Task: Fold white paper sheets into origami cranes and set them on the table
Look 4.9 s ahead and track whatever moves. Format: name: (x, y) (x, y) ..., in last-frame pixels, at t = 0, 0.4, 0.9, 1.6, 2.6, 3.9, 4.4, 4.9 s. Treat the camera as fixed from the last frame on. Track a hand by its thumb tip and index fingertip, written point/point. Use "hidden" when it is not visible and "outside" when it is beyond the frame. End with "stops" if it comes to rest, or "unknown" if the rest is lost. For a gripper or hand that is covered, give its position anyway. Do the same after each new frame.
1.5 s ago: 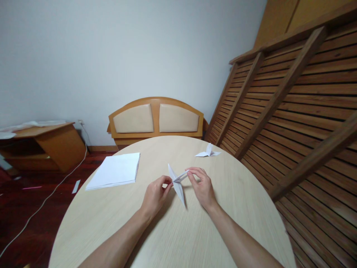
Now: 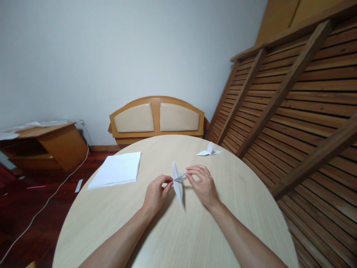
right hand: (187, 174)/(185, 174) (186, 174)/(187, 172) (187, 173)/(187, 173) (186, 176)/(184, 170) (182, 181)/(180, 178) (181, 182)/(183, 178) (184, 179)/(183, 176) (185, 178)/(184, 181)

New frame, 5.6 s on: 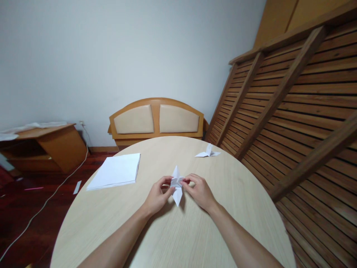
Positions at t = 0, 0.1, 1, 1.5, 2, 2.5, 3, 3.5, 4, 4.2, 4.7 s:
white origami crane: (177, 185) (176, 185) (210, 157) (215, 157) (212, 156) (216, 155) stops
right hand: (181, 182)/(181, 183) (181, 183)/(180, 184) (214, 157)/(213, 159) (219, 156)/(219, 158) (216, 156)/(216, 158) (215, 156)/(219, 155) (216, 156)/(217, 158) (214, 159)/(218, 158) (211, 157)/(217, 154) stops

